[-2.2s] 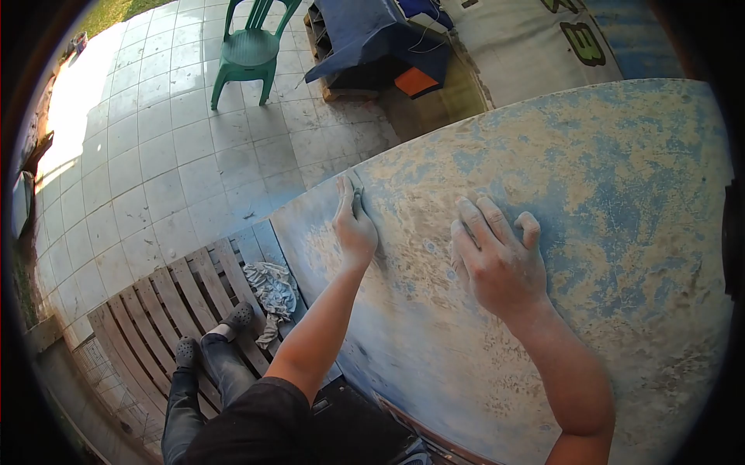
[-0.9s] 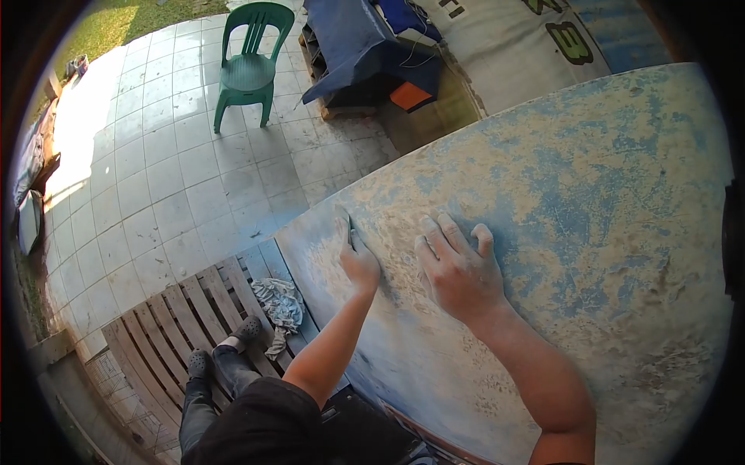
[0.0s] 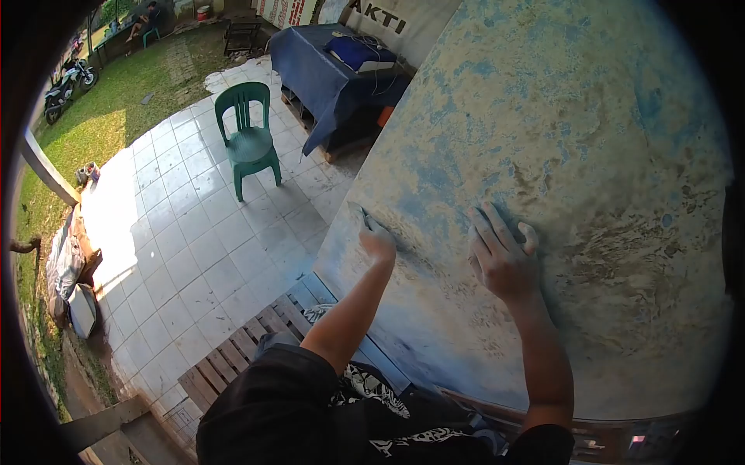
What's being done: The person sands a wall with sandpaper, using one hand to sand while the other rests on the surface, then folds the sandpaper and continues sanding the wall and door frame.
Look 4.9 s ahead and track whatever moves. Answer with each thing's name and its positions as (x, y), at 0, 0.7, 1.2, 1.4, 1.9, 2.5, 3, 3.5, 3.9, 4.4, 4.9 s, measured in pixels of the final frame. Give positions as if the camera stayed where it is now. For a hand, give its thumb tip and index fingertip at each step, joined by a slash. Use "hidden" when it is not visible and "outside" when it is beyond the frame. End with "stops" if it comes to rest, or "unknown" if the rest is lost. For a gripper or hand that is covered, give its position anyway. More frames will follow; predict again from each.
folded grey-blue sandpaper: (361, 216) (413, 253) (443, 304) (454, 318) (444, 314) (477, 338) (483, 386) (505, 425) (538, 426) (578, 409) (583, 398)
left hand: (372, 218)/(365, 213) (400, 235)/(407, 235) (450, 286)/(452, 289) (457, 301)/(459, 306) (457, 297)/(452, 306) (472, 327)/(471, 324) (474, 371)/(473, 375) (503, 416)/(508, 414) (545, 415)/(554, 420) (580, 375)/(592, 387) (578, 380)/(585, 383)
right hand: (476, 242)/(476, 234) (434, 256)/(424, 260) (453, 306)/(448, 306) (477, 321)/(472, 323) (457, 321)/(451, 326) (500, 353)/(485, 354) (476, 388)/(477, 379) (506, 421)/(509, 409) (540, 422)/(538, 408) (576, 404)/(585, 404) (580, 394)/(589, 399)

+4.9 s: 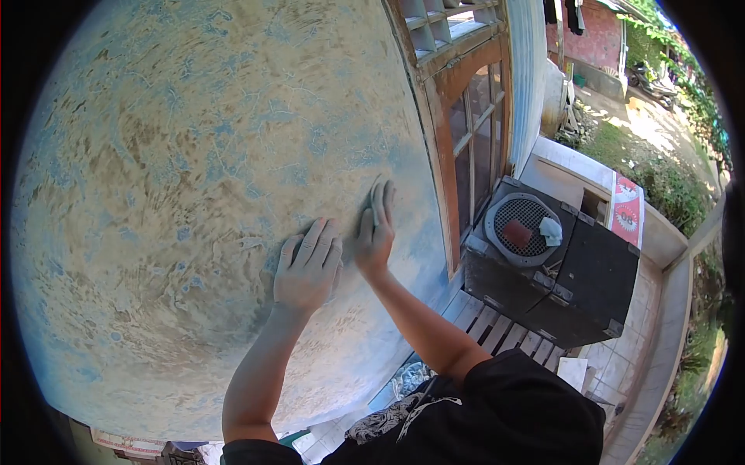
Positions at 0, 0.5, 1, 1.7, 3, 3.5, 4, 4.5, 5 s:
folded grey-blue sandpaper: (376, 198) (345, 210) (290, 249) (341, 214) (292, 259) (336, 197) (391, 162) (416, 155) (394, 182)
left hand: (330, 255)/(333, 240) (271, 283)/(271, 256) (253, 297)/(242, 272) (238, 317)/(226, 293) (237, 315)/(224, 290) (241, 310)/(224, 284) (268, 274)/(243, 247) (303, 242)/(286, 213) (330, 226)/(321, 196)
right hand: (369, 209)/(378, 184) (343, 224)/(349, 198) (294, 269)/(282, 243) (329, 225)/(331, 195) (298, 276)/(280, 261) (323, 226)/(318, 199) (373, 171)/(378, 150) (403, 162)/(404, 148) (393, 187)/(392, 167)

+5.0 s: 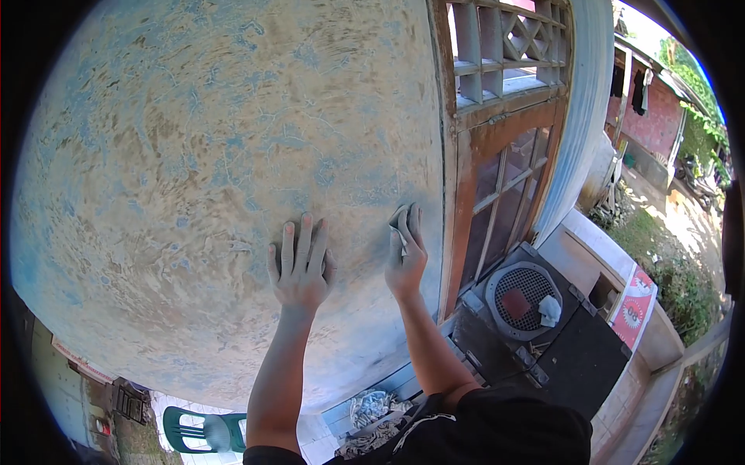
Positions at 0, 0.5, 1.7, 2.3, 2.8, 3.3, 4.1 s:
folded grey-blue sandpaper: (398, 227) (408, 210) (436, 220) (402, 226) (392, 229) (415, 210) (436, 219)
left hand: (322, 251)/(321, 222) (325, 253)/(325, 224) (325, 238)/(328, 209) (317, 217)/(345, 186) (326, 205)/(352, 169) (322, 193)/(356, 153) (326, 190)/(354, 157)
right hand: (395, 231)/(400, 211) (407, 213)/(413, 191) (418, 230)/(422, 211) (396, 230)/(399, 208) (395, 233)/(403, 214) (407, 219)/(416, 203) (424, 224)/(430, 212)

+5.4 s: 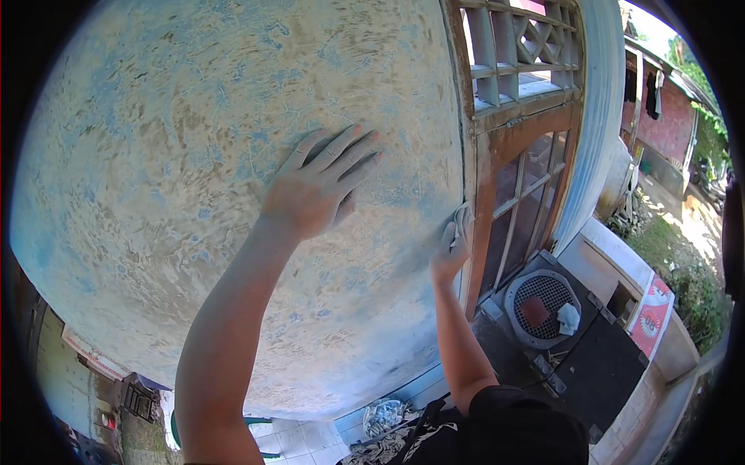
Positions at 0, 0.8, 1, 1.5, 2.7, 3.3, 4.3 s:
folded grey-blue sandpaper: (460, 221) (405, 179) (350, 186) (346, 112) (411, 205) (445, 209) (430, 221)
left hand: (349, 184)/(380, 151) (347, 141)/(364, 105) (330, 131)/(343, 91) (267, 89)/(266, 37) (312, 219)/(293, 187) (321, 259)/(290, 239) (325, 282)/(347, 264)
right hand: (448, 224)/(456, 207) (402, 195)/(406, 173) (350, 213)/(338, 191) (351, 133)/(338, 110) (409, 223)/(413, 202) (437, 214)/(446, 197) (424, 225)/(438, 208)

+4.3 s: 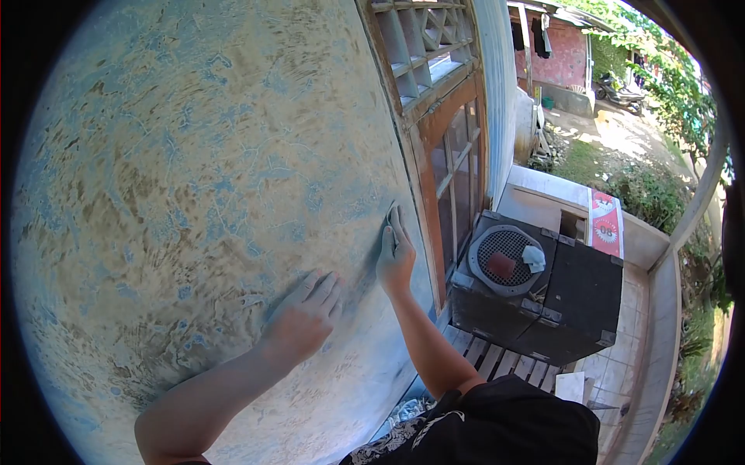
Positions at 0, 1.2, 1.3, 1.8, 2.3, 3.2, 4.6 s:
folded grey-blue sandpaper: (391, 221) (390, 210) (383, 217) (403, 197) (401, 200) (384, 194) (375, 229)
left hand: (322, 315)/(335, 290) (325, 282)/(340, 245) (328, 276)/(343, 238) stops
right hand: (388, 227)/(394, 207) (384, 226)/(389, 203) (380, 234)/(381, 211) (392, 212)/(395, 191) (391, 212)/(397, 190) (380, 210)/(384, 187) (371, 244)/(371, 225)

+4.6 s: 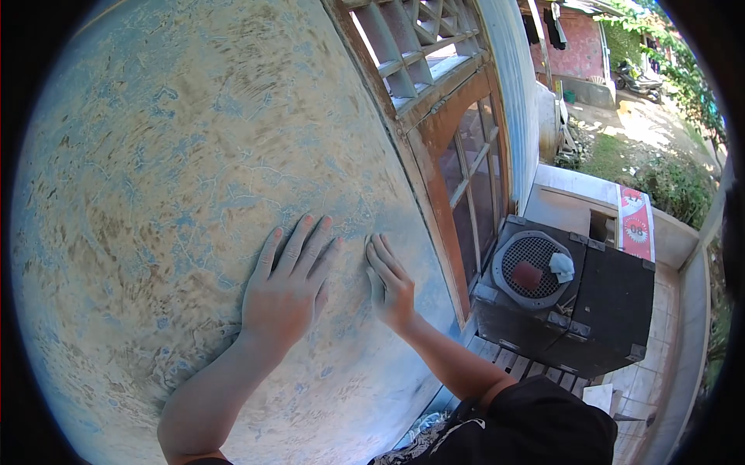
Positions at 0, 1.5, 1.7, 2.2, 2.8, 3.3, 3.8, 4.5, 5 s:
folded grey-blue sandpaper: (372, 250) (377, 237) (384, 226) (368, 249) (399, 195) (379, 181) (334, 205) (329, 156) (326, 154)
right hand: (369, 266)/(367, 246) (378, 256)/(372, 229) (382, 238)/(380, 211) (378, 262)/(369, 239) (387, 210)/(382, 188) (376, 191)/(372, 166) (351, 216)/(339, 193) (339, 176)/(322, 151) (332, 182)/(316, 151)

